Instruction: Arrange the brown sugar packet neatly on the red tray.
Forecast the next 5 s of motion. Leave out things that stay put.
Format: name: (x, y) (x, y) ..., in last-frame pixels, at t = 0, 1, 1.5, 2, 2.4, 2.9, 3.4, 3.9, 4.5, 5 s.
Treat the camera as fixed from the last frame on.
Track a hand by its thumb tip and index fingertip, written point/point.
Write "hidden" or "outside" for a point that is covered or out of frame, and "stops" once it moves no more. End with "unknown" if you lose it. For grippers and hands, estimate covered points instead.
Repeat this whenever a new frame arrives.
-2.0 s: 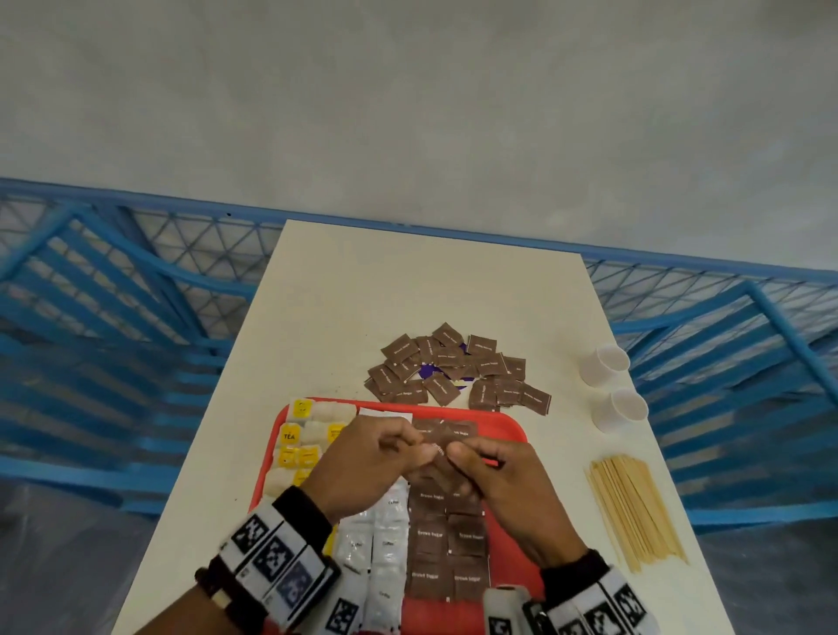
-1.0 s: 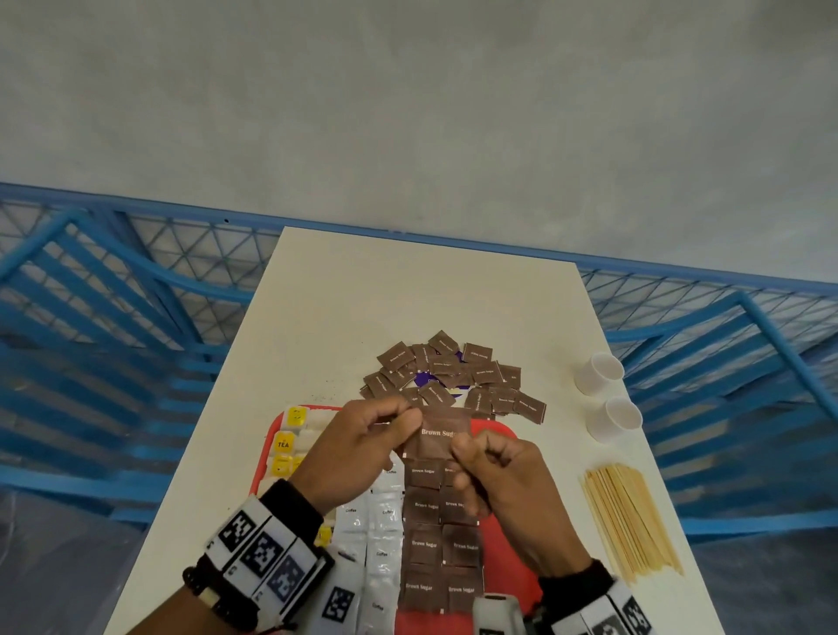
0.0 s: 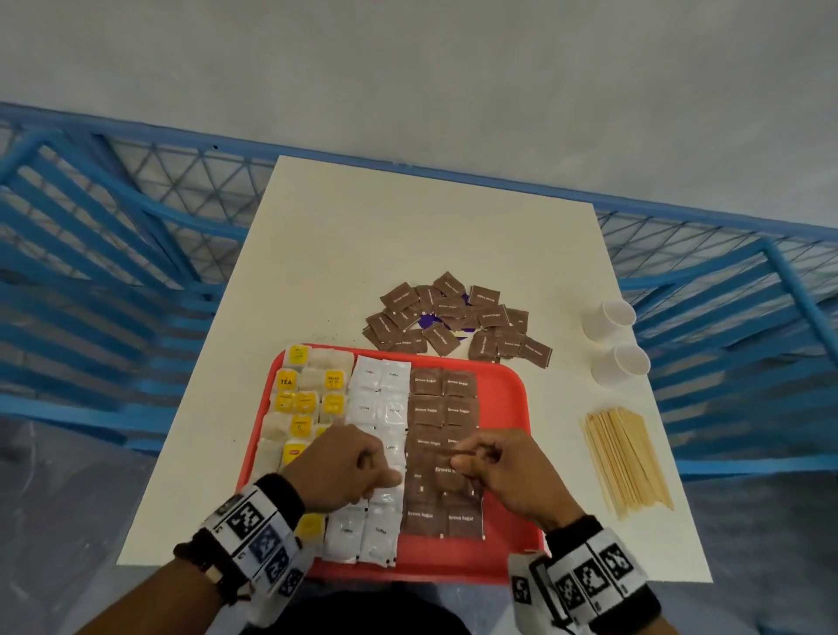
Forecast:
brown sugar packet: (454, 471) (423, 544) hidden hidden hidden hidden hidden hidden hidden hidden
stack of brown sugar packets: hidden hidden hidden hidden hidden (431, 293) (399, 293) (395, 282) (475, 316) (442, 346)
left hand: (405, 475)/(373, 489) (405, 511)/(399, 513) (353, 332)/(342, 338) (389, 309)/(369, 303) (395, 338)/(376, 320) (363, 292)/(355, 295) (354, 313)/(354, 323) (365, 336)/(362, 319) (369, 328)/(362, 312) (391, 325)/(398, 344)
right hand: (452, 465)/(453, 463) (440, 526)/(443, 533) (466, 326)/(472, 333) (449, 314)/(449, 308) (440, 322)/(447, 313) (430, 292)/(441, 299) (410, 304)/(416, 293) (396, 288)/(403, 282) (467, 327)/(474, 318) (444, 353)/(434, 345)

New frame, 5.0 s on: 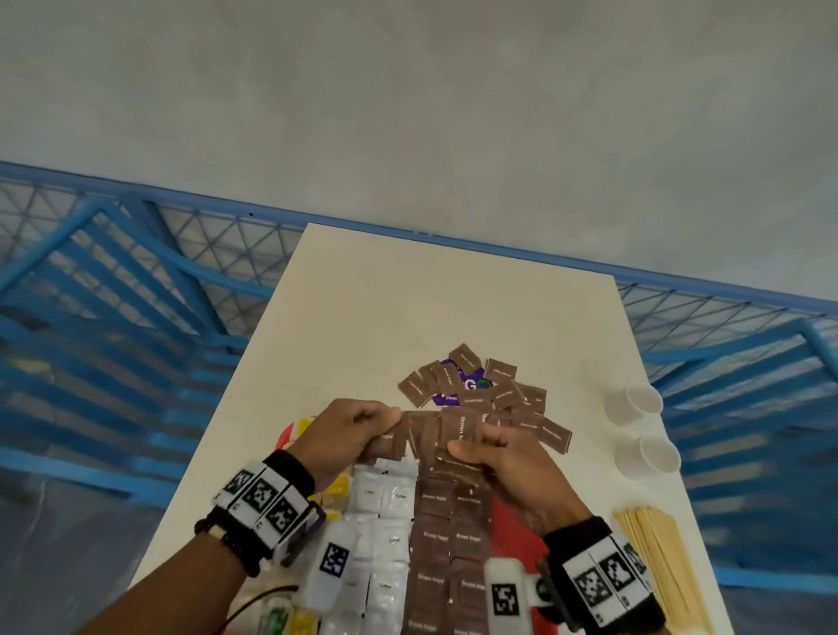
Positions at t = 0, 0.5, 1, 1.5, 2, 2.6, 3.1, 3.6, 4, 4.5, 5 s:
stack of brown sugar packets: (452, 443) (409, 535) (399, 528) (416, 502) (435, 550) (366, 610) (382, 605) (405, 602) (383, 597) (378, 599) (304, 608)
brown sugar packet: hidden hidden (434, 520) (467, 497) (484, 556) outside stops
brown sugar packet: hidden hidden hidden hidden hidden hidden (388, 597) (432, 597) (430, 578) (425, 541) (450, 470)
left hand: (400, 415)/(405, 437) (428, 480)/(457, 483) (434, 494)/(432, 506) (449, 482)/(443, 486) (472, 528)/(470, 539) (400, 581)/(395, 612) (402, 536)/(431, 582) (439, 593)/(444, 570) (421, 558)/(423, 580) (409, 544)/(427, 574) (326, 554)/(339, 577)
right hand: (453, 452)/(443, 440) (397, 525)/(410, 494) (433, 501)/(437, 484) (481, 498)/(499, 506) (497, 540)/(497, 532) outside (475, 623)/outside (429, 565)/(439, 565) (436, 545)/(436, 574) (450, 534)/(454, 563) (456, 467)/(459, 481)

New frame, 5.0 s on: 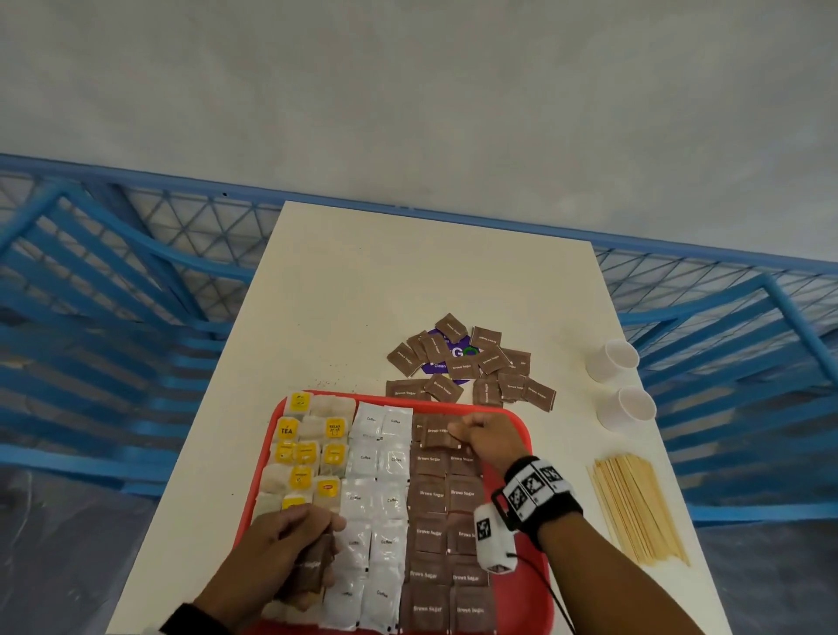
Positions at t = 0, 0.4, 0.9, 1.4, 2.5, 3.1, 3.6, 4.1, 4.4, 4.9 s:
stack of brown sugar packets: (312, 560) (302, 564) (332, 512) (358, 492) (399, 510) (339, 556) (359, 511) (395, 505) stops
brown sugar packet: hidden hidden hidden (371, 482) (447, 493) (463, 427) stops
brown sugar packet: hidden hidden hidden hidden hidden hidden (373, 498) (431, 496) (432, 499) (439, 503)
left hand: (329, 510)/(343, 531) (322, 518)/(334, 531) (347, 505)/(362, 482) (376, 491)/(379, 460) (417, 477)/(419, 502) (353, 514)/(360, 539) (375, 514)/(388, 472) (423, 482)/(415, 498) (417, 470)/(417, 493) (425, 515)/(417, 509)
right hand: (448, 427)/(452, 440) (436, 416)/(455, 433) (431, 428)/(448, 428) (408, 419)/(414, 432) (457, 489)/(458, 492) (472, 423)/(482, 438) (447, 424)/(456, 439) (443, 493)/(445, 500) (448, 470)/(447, 495) (445, 506)/(447, 510)

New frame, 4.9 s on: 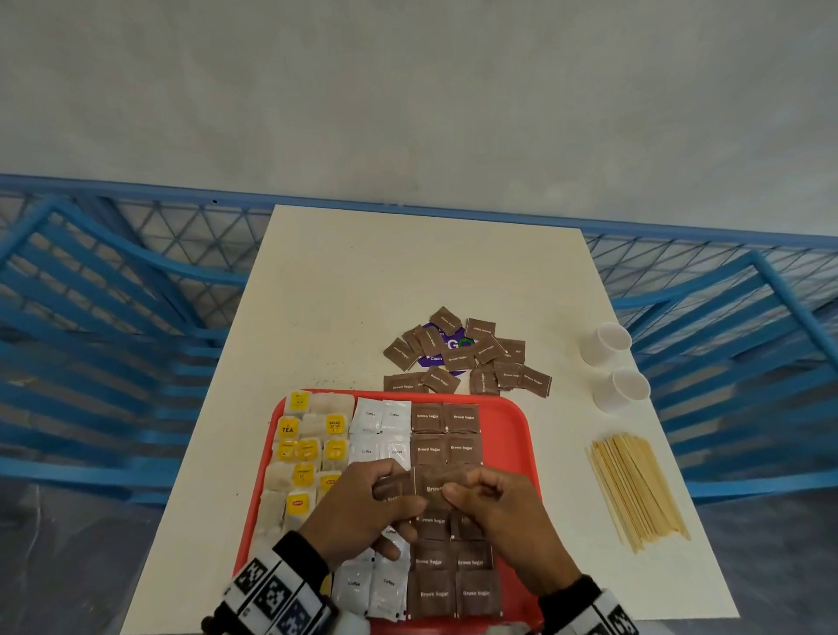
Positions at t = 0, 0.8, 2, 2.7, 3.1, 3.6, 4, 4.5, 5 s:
brown sugar packet: (439, 488) (430, 446) stops
brown sugar packet: hidden (341, 487) (452, 483) (469, 449) stops
left hand: (425, 500)/(417, 496) (338, 470)/(356, 469) (437, 458)/(438, 491) (437, 449)/(440, 433) (433, 454)/(441, 431) (428, 406)/(407, 413) (404, 369)/(410, 362) (410, 381)/(409, 364) (416, 382)/(417, 362)
right hand: (444, 491)/(447, 495) (432, 444)/(451, 450) (478, 464)/(473, 483) (481, 451)/(485, 462) (470, 450)/(488, 458) (521, 389)/(516, 390) (489, 379)/(476, 362) (473, 383)/(475, 363) (468, 370)/(476, 364)

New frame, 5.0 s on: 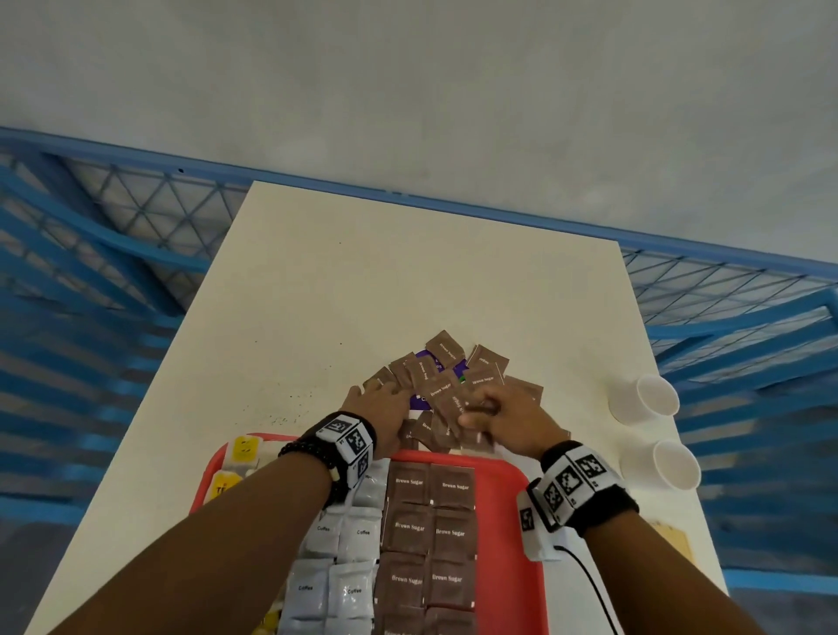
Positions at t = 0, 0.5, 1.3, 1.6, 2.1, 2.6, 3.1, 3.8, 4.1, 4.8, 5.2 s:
stack of brown sugar packets: (448, 407) (428, 420) (424, 377) (397, 397) (397, 419) (366, 454) (308, 542) (301, 570) outside outside outside
left hand: (400, 430)/(404, 402) (408, 429)/(402, 412) (377, 366)/(381, 362) (389, 371)/(405, 392) (382, 393)/(406, 396) (382, 438)/(393, 424) (335, 534)/(340, 509) (347, 544)/(353, 551) outside (371, 625)/outside outside
right hand: (467, 424)/(477, 420) (437, 435)/(447, 421) (427, 384)/(431, 369) (371, 428)/(392, 399) (394, 407)/(405, 394) (404, 415)/(403, 431) (418, 436)/(438, 437) (419, 533)/(413, 529) outside/(405, 604) outside outside

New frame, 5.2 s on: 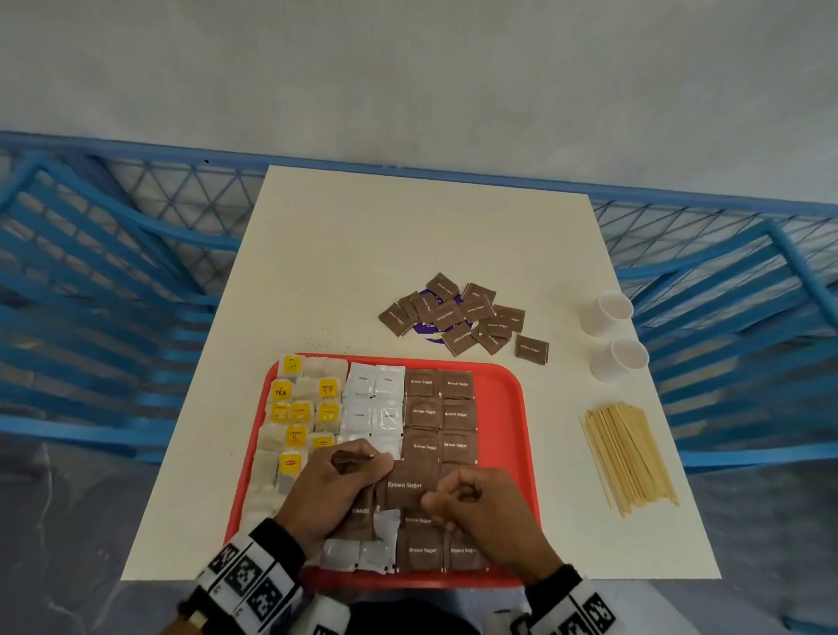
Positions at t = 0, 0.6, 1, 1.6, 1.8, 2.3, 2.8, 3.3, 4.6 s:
stack of brown sugar packets: (355, 498) (306, 501) (327, 490) (340, 444) (325, 439) (313, 495) (352, 470) (333, 433) (321, 469)
brown sugar packet: (407, 486) (424, 447) stops
brown sugar packet: hidden hidden (334, 498) (410, 546) (410, 546) (402, 544) (390, 476) (379, 430) (465, 449)
left hand: (391, 457)/(386, 475) (334, 467)/(337, 481) (342, 468)/(360, 455) (351, 438)/(356, 418) (347, 425)/(351, 417) (344, 473)/(343, 483) (390, 450)/(372, 482) (375, 399)/(366, 440) (356, 449)/(353, 467)
right hand: (423, 500)/(434, 507) (433, 444)/(437, 455) (428, 444)/(437, 463) (431, 431)/(421, 480) (419, 455)/(427, 487) (407, 562)/(406, 510) (398, 458)/(406, 466) (386, 443)/(393, 467) (480, 448)/(481, 460)

